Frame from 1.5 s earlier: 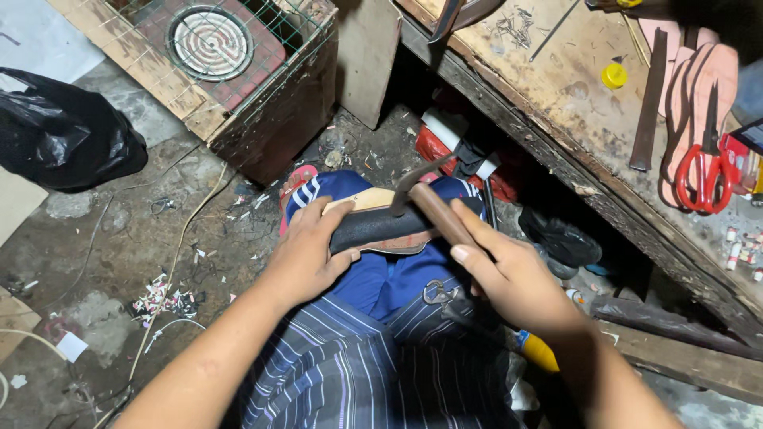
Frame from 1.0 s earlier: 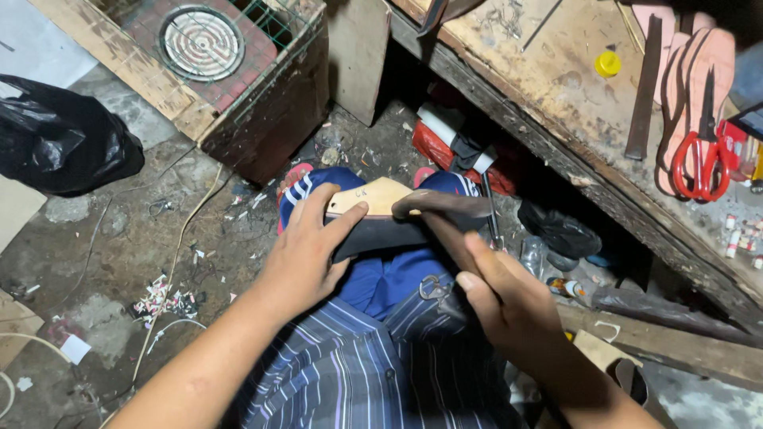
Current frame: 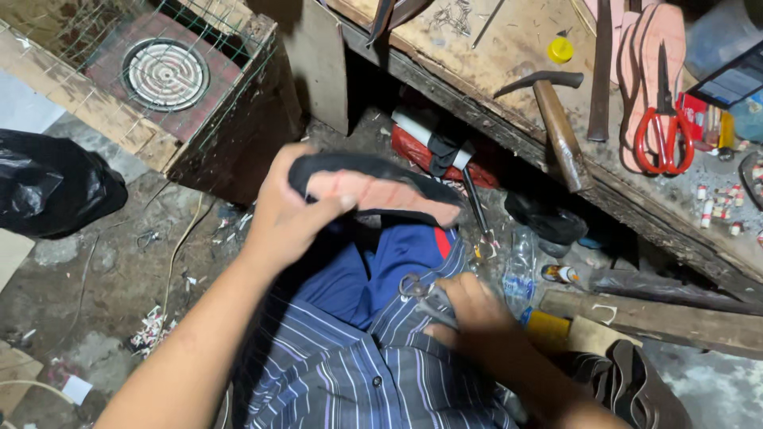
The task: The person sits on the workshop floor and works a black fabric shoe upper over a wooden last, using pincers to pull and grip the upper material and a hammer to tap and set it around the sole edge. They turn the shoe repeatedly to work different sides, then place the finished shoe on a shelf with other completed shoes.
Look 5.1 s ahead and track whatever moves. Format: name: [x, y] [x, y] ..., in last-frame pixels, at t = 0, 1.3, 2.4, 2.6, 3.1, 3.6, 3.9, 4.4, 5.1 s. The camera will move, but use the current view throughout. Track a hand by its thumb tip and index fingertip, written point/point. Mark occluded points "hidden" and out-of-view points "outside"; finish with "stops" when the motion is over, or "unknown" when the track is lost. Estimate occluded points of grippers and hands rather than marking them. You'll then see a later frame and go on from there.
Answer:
black shoe upper on wooden last: [376, 191] [361, 214] [369, 215] [371, 218] [376, 215] [371, 215] [374, 213] [384, 208] [363, 238]
wooden-handled hammer: [558, 129] [558, 129] [558, 129] [558, 129] [558, 129] [558, 129] [558, 129] [555, 121] [453, 245]
grey-handled metal pincers: [429, 300] [369, 260] [367, 260] [367, 268] [381, 256] [404, 282] [428, 323] [432, 317] [432, 317]
left hand: [342, 200]/[318, 161] [334, 258]/[330, 210] [337, 253]/[346, 223] [341, 254]/[347, 224] [345, 255]/[357, 218] [353, 239]/[356, 201] [370, 218]/[360, 186] [390, 212]/[362, 180] [333, 264]/[316, 255]
right hand: [431, 329]/[440, 285] [383, 286]/[380, 232] [377, 280]/[380, 246] [380, 295]/[384, 270] [389, 276]/[392, 250] [420, 294]/[410, 259] [451, 356]/[427, 301] [535, 159]/[573, 120] [447, 266]/[454, 249]

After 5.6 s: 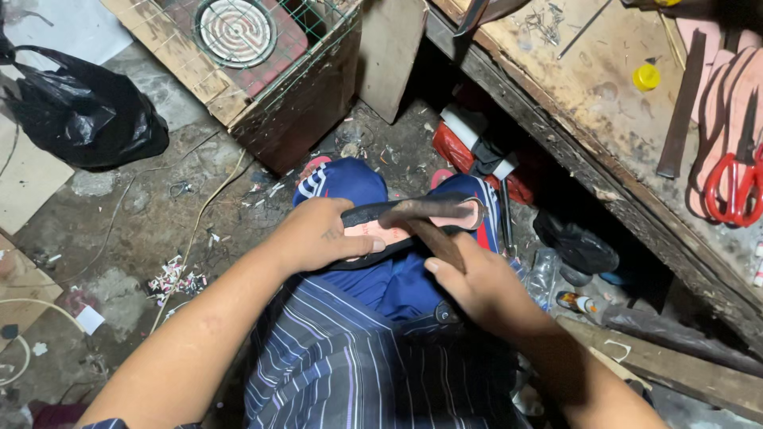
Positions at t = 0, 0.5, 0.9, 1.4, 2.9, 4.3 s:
black shoe upper on wooden last: [393, 226] [404, 222] [400, 206] [391, 208] [420, 251] [426, 247]
wooden-handled hammer: [441, 244] [441, 271] [467, 215] [440, 211] [634, 154] [634, 154]
left hand: [375, 250]/[348, 232] [383, 250]/[352, 235] [374, 239]/[356, 200] [373, 235]/[356, 196] [394, 253]/[447, 254] [389, 245]/[398, 213]
right hand: [429, 271]/[444, 254] [419, 281]/[423, 269] [468, 253]/[490, 199] [445, 248]/[448, 197] [462, 219]/[450, 154] [454, 200]/[425, 204]

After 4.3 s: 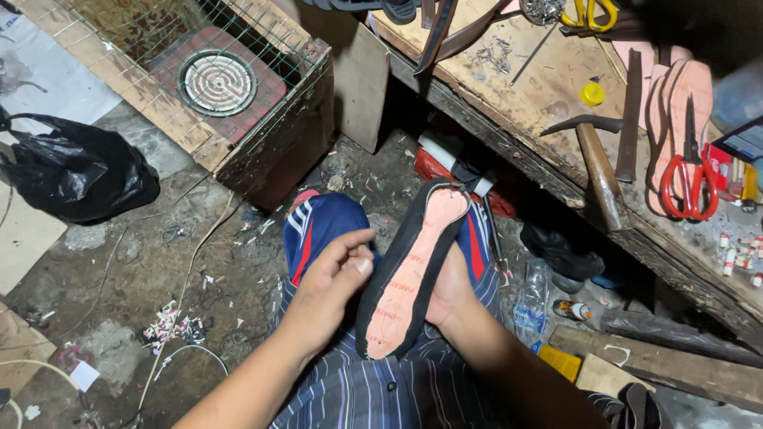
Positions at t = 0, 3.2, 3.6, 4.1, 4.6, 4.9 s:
black shoe upper on wooden last: [411, 268] [158, 225] [200, 211] [263, 210] [281, 215] [286, 210]
grey-handled metal pincers: hidden hidden [479, 316] [475, 299] [319, 283] [316, 275]
left hand: [374, 269]/[381, 238] [160, 234]/[181, 223] [140, 215]/[222, 186] [168, 158]/[217, 145] [260, 157]/[266, 170] [269, 156]/[270, 170]
right hand: [433, 220]/[406, 227] [495, 312]/[494, 287] [482, 296]/[481, 269] [470, 330]/[451, 300] [320, 290]/[293, 273] [325, 260]/[287, 269]

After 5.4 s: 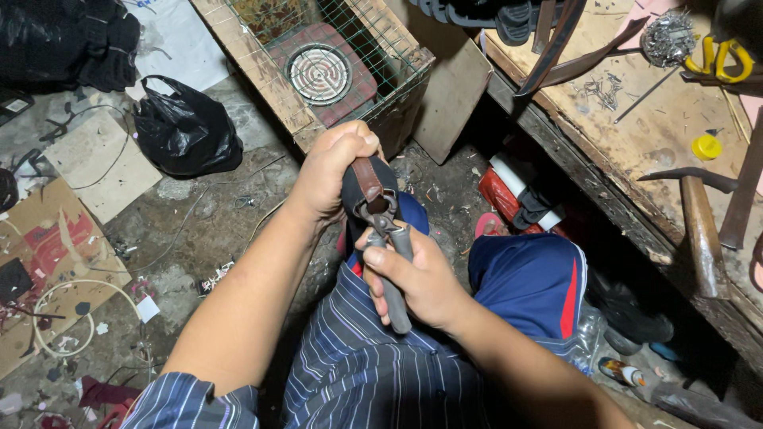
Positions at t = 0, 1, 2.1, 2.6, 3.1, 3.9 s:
black shoe upper on wooden last: [370, 197] [377, 213] [381, 206] [386, 214] [382, 233] [397, 231]
grey-handled metal pincers: [389, 256] [407, 285] [402, 273] [415, 267] [610, 162] [438, 284]
left hand: [369, 140]/[369, 154] [377, 159]/[371, 171] [382, 150]/[376, 166] [386, 154]/[380, 169] [367, 170]/[390, 193] [393, 187]/[393, 195]
right hand: [371, 255]/[363, 250] [409, 258]/[371, 257] [405, 264]/[374, 240] [410, 273]/[389, 267] [604, 153]/[592, 149] [424, 301]/[425, 253]

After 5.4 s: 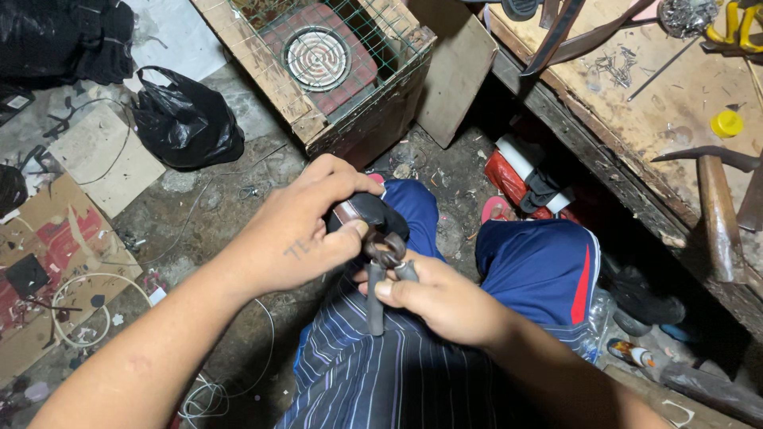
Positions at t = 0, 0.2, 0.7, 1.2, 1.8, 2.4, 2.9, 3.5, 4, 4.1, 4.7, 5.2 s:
black shoe upper on wooden last: [367, 219] [375, 223] [378, 225] [376, 226] [374, 235] [372, 223] [368, 226] [370, 228] [365, 233] [363, 228] [447, 223] [451, 223]
grey-handled metal pincers: [387, 272] [400, 272] [403, 257] [405, 265] [388, 268] [396, 280] [381, 282] [374, 277] [364, 276] [358, 269] [428, 275] [427, 263]
left hand: [355, 233]/[377, 191] [368, 242]/[390, 199] [371, 235]/[388, 206] [369, 242]/[380, 210] [364, 251]/[367, 220] [357, 230]/[360, 203] [350, 232]/[356, 202] [358, 241]/[355, 202] [350, 246]/[355, 209] [344, 236]/[345, 202] [394, 246]/[407, 219] [397, 245]/[411, 217]
right hand: [384, 289]/[364, 274] [391, 287]/[376, 277] [410, 269]/[412, 237] [396, 279]/[398, 250] [382, 279]/[395, 264] [380, 274]/[358, 273] [371, 295]/[358, 281] [368, 289]/[369, 261] [355, 288]/[365, 272] [353, 284]/[361, 258] [422, 296]/[426, 274] [413, 280]/[424, 262]

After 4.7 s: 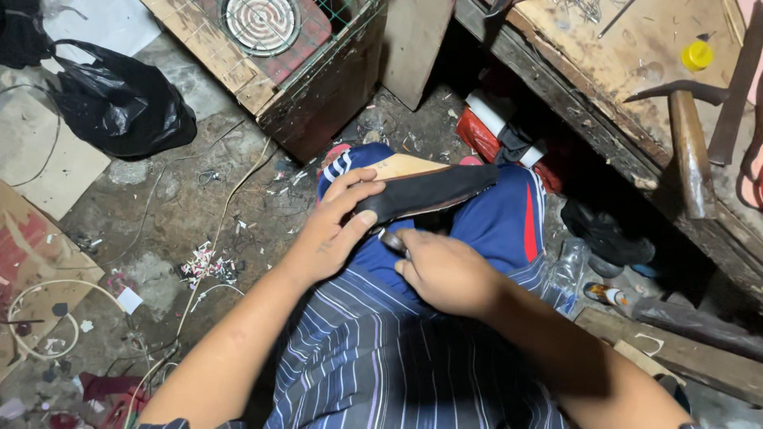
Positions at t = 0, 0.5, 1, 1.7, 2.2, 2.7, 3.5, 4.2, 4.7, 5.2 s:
black shoe upper on wooden last: [420, 188] [424, 188] [426, 189] [433, 193] [437, 201] [448, 196] [448, 204] [449, 210] [387, 229] [438, 237]
wooden-handled hammer: [690, 147] [690, 147] [690, 147] [690, 147] [690, 147] [692, 131] [513, 217] [523, 146] [693, 117] [694, 128]
grey-handled metal pincers: [399, 247] [397, 232] [389, 228] [394, 233] [483, 293] [492, 296] [492, 296] [492, 296] [492, 296] [576, 295]
left hand: [367, 218]/[377, 188] [370, 217]/[381, 186] [371, 216]/[378, 181] [380, 213]/[382, 177] [381, 207]/[382, 183] [404, 206]/[395, 180] [410, 234]/[408, 177] [407, 237]/[405, 179] [368, 192]/[382, 143] [466, 196]/[471, 162]
right hand: [401, 266]/[403, 244] [390, 251]/[400, 232] [398, 257]/[403, 245] [393, 252]/[407, 246] [496, 311]/[494, 278] [654, 155]/[696, 144] [470, 255]/[476, 238] [522, 195]/[542, 175] [636, 168]/[663, 141] [516, 308]/[514, 280]

